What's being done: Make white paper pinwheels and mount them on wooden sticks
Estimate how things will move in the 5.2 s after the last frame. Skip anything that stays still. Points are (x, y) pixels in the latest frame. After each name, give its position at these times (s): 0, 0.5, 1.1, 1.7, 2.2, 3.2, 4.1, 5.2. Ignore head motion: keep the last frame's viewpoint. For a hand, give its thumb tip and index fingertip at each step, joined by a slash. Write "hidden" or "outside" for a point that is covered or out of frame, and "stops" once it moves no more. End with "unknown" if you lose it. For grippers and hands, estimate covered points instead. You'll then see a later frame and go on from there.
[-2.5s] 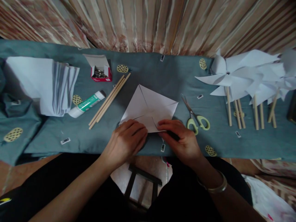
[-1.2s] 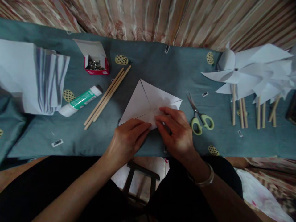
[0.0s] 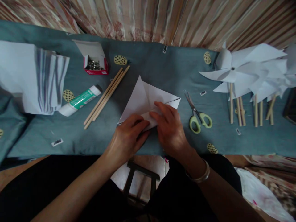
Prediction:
white paper pinwheel: (149, 106) (149, 111) (146, 115) (143, 115) stops
left hand: (148, 130)/(150, 126) (145, 130)/(149, 126) (152, 143)/(153, 137) (147, 140)/(147, 140) (146, 141)/(147, 139) (144, 146)/(152, 135) (146, 147)/(153, 135) (148, 144)/(153, 136)
right hand: (159, 121)/(148, 115) (174, 102)/(170, 90) (177, 124)/(169, 118) (168, 128)/(161, 124) (157, 123)/(155, 124) (157, 121)/(155, 123) (156, 121)/(149, 121) (164, 111)/(153, 100)

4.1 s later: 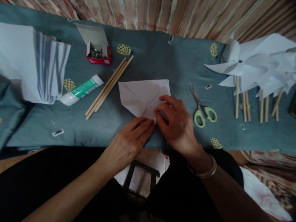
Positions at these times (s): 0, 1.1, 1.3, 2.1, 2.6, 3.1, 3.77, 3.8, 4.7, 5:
white paper pinwheel: (147, 104) (146, 103) (147, 105) (157, 118) (159, 114) (158, 112) (158, 110) stops
left hand: (149, 139)/(156, 127) (151, 136)/(157, 128) (149, 137)/(155, 128) (158, 146)/(158, 137) (152, 139)/(156, 135) (153, 138)/(154, 135) (155, 139)/(157, 136) (155, 139)/(158, 135) (155, 140)/(161, 133) (155, 139)/(161, 131)
right hand: (160, 112)/(152, 113) (169, 102)/(157, 90) (166, 89)/(159, 73) (184, 121)/(182, 115) (189, 125)/(183, 119) (183, 129)/(171, 122) (171, 123)/(168, 123) (171, 123)/(167, 122) (165, 119)/(159, 121) (164, 120)/(160, 122)

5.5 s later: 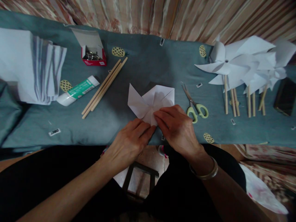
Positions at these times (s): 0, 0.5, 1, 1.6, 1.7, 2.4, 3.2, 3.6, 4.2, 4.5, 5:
white paper pinwheel: (152, 106) (152, 106) (151, 106) (152, 106) (152, 106) (151, 105) (152, 107) (147, 112) (146, 110) (145, 110) (144, 109)
left hand: (151, 136)/(155, 128) (150, 137)/(155, 128) (151, 137)/(156, 129) (151, 136)/(155, 130) (151, 136)/(155, 130) (152, 135)/(154, 131) (137, 125)/(144, 121) (144, 130)/(147, 123) (148, 135)/(149, 134) (148, 136)/(148, 135) (147, 140)/(154, 132)
right hand: (158, 117)/(153, 121) (158, 118)/(153, 119) (158, 117)/(152, 118) (156, 118)/(150, 115) (155, 118)/(150, 114) (156, 122)/(147, 113) (177, 98)/(176, 83) (170, 119)/(169, 107) (181, 117)/(172, 110) (168, 124)/(162, 122) (157, 119)/(154, 112)

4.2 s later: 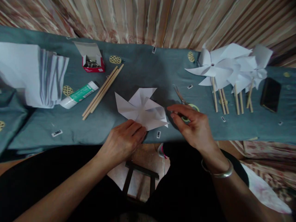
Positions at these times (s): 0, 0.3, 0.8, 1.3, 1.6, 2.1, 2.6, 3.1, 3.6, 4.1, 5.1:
left hand: (144, 133)/(144, 133) (143, 134)/(144, 133) (143, 138)/(149, 130) stops
right hand: (173, 115)/(165, 110) (161, 123)/(156, 120) (151, 119)/(148, 112) (150, 117)/(148, 113) (152, 119)/(145, 117) (152, 122)/(143, 119) (150, 121)/(142, 118) (149, 120)/(142, 116) (148, 119)/(141, 116) (148, 118)/(141, 114) (144, 118)/(139, 114)

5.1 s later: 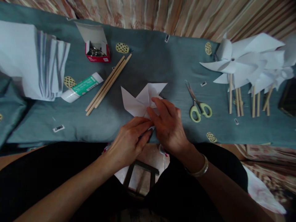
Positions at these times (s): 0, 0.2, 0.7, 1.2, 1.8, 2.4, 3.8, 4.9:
white paper pinwheel: (148, 106) (147, 106) (146, 107) (145, 108) (145, 108) (147, 106) (142, 110) (148, 109)
left hand: (151, 131)/(157, 129) (148, 131)/(155, 128) (126, 118)/(132, 115) (125, 106)/(132, 107) (147, 78)/(157, 77) (140, 88)/(148, 86) (150, 114)/(148, 107) (152, 113)/(147, 103)
right hand: (153, 117)/(147, 111) (152, 119)/(147, 111) (153, 117)/(143, 111) (158, 119)/(143, 112) (155, 120)/(142, 112) (154, 120)/(145, 112) (159, 119)/(145, 109) (167, 116)/(169, 91)

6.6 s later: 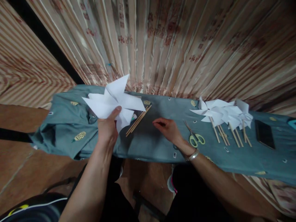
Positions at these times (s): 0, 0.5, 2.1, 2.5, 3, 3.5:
white paper pinwheel: (115, 104) (100, 98) (106, 97) (111, 98) (113, 98) (116, 98)
left hand: (123, 107)/(116, 100) (106, 102)/(97, 94) (110, 101)/(101, 93) (115, 102)/(110, 97) (117, 102)/(111, 95) (120, 102)/(114, 96)
right hand: (154, 123)/(151, 123) (136, 103)/(136, 103) (136, 101)/(135, 102) (146, 112)/(144, 113) (143, 110)/(140, 111) (145, 112)/(143, 113)

